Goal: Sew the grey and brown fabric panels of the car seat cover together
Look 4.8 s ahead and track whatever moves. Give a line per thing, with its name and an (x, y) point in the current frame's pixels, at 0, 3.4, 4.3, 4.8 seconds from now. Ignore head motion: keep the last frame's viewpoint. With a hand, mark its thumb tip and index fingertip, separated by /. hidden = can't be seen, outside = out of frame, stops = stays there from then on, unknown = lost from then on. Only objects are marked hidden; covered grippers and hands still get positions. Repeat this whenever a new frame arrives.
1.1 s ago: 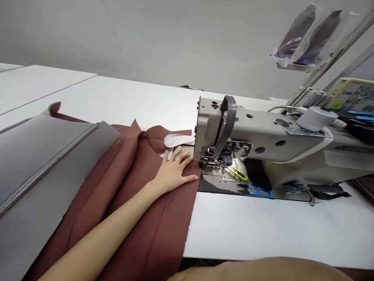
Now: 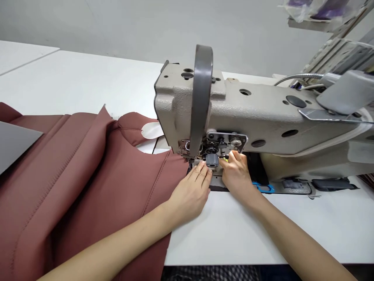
grey fabric panel with black tabs: hidden outside (93, 212) (95, 217)
left hand: (209, 190)/(210, 171) (84, 170)/(100, 147) (182, 167)/(177, 169) (177, 171)/(180, 167)
right hand: (227, 167)/(215, 163) (137, 213)/(137, 202) (152, 276)/(160, 278) (152, 270)/(157, 278)

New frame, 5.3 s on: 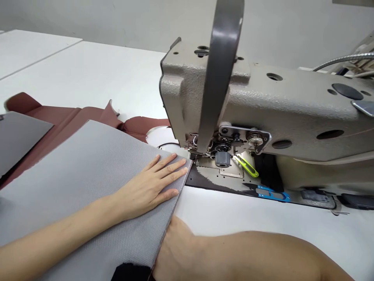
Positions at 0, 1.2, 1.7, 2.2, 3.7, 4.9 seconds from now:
brown and grey car seat cover: (61, 129) (61, 129) (43, 142) (44, 140) (54, 147) outside
grey fabric panel with black tabs: (96, 203) (94, 215) (94, 212) (95, 211) (114, 204) (110, 202)
left hand: (178, 191)/(188, 170) (188, 182)/(194, 163) (189, 182)/(194, 165) (189, 177)/(192, 161) (191, 194)/(195, 186) (156, 164)/(154, 146)
right hand: (144, 249)/(140, 248) (164, 236)/(161, 236) (168, 241)/(161, 243) (169, 259)/(170, 267) (175, 246)/(172, 250) (179, 210)/(171, 207)

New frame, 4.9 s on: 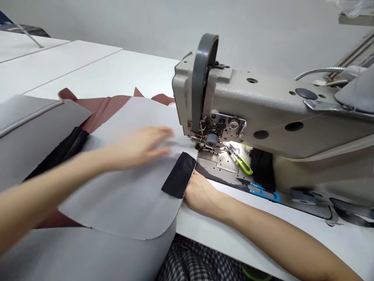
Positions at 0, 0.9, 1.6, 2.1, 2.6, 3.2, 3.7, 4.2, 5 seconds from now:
brown and grey car seat cover: (64, 137) (98, 107) (88, 127) (93, 127) (90, 134) (83, 140) (81, 142) (88, 143) (79, 150)
grey fabric panel with black tabs: (126, 168) (130, 146) (130, 151) (138, 143) (138, 143) (137, 142) (137, 140) stops
left hand: (162, 143)/(164, 132) (155, 163)/(169, 145) (179, 171)/(190, 166) (186, 161)/(193, 157) (189, 167)/(194, 157) (191, 164)/(194, 157) (192, 163)/(193, 156) (194, 160)/(194, 154) (187, 158)/(194, 157)
right hand: (176, 187)/(170, 185) (160, 209)/(161, 205) (166, 212)/(164, 208) (176, 195)/(173, 195) (206, 161)/(196, 154) (216, 158)/(211, 155) (223, 151)/(221, 157) (223, 152)/(220, 155) (207, 161)/(196, 155)

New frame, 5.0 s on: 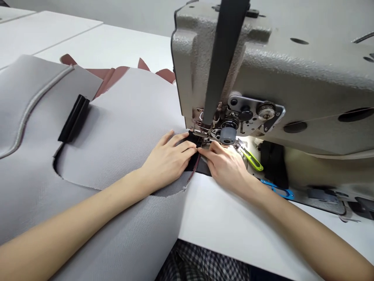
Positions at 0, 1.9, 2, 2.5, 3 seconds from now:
brown and grey car seat cover: (47, 152) (53, 131) (52, 129) (74, 128) (84, 130)
grey fabric panel with black tabs: (129, 133) (168, 125) (164, 124) (163, 134) (161, 134)
right hand: (212, 158)/(199, 151) (179, 225)/(170, 211) (180, 221)/(173, 209) (179, 214)/(170, 204) (182, 203)/(175, 197)

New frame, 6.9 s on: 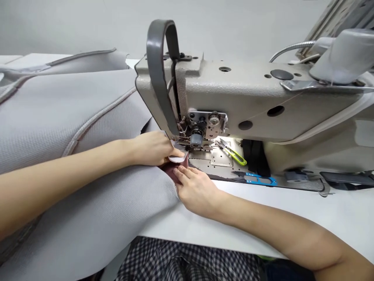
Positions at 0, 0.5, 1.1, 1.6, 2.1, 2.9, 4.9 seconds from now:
brown and grey car seat cover: (76, 137) (74, 149) (72, 155) (75, 157) (75, 158) (82, 159) (79, 180)
grey fabric panel with black tabs: (161, 135) (160, 137) (159, 135) (160, 138) (159, 135) (163, 140) (159, 153)
left hand: (168, 157)/(177, 160) (172, 157)/(175, 159) (175, 160)/(177, 160) stops
right hand: (177, 189)/(175, 181) (177, 184)/(172, 175) (176, 191)/(170, 180) (178, 185)/(168, 180) (179, 192)/(176, 187) (177, 186)/(171, 182) (133, 277)/(162, 256)

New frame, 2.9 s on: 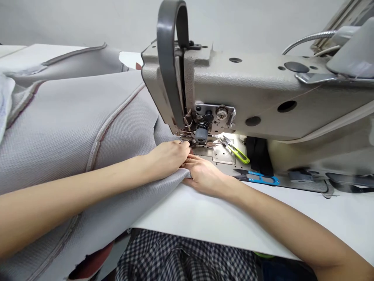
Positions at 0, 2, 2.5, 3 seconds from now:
brown and grey car seat cover: (88, 148) (84, 169) (64, 158) (80, 149)
grey fabric panel with black tabs: (167, 134) (163, 147) (163, 147) (161, 142)
right hand: (179, 180)/(174, 176) (135, 265)/(162, 247) (143, 222)/(131, 212) (137, 236)/(135, 213)

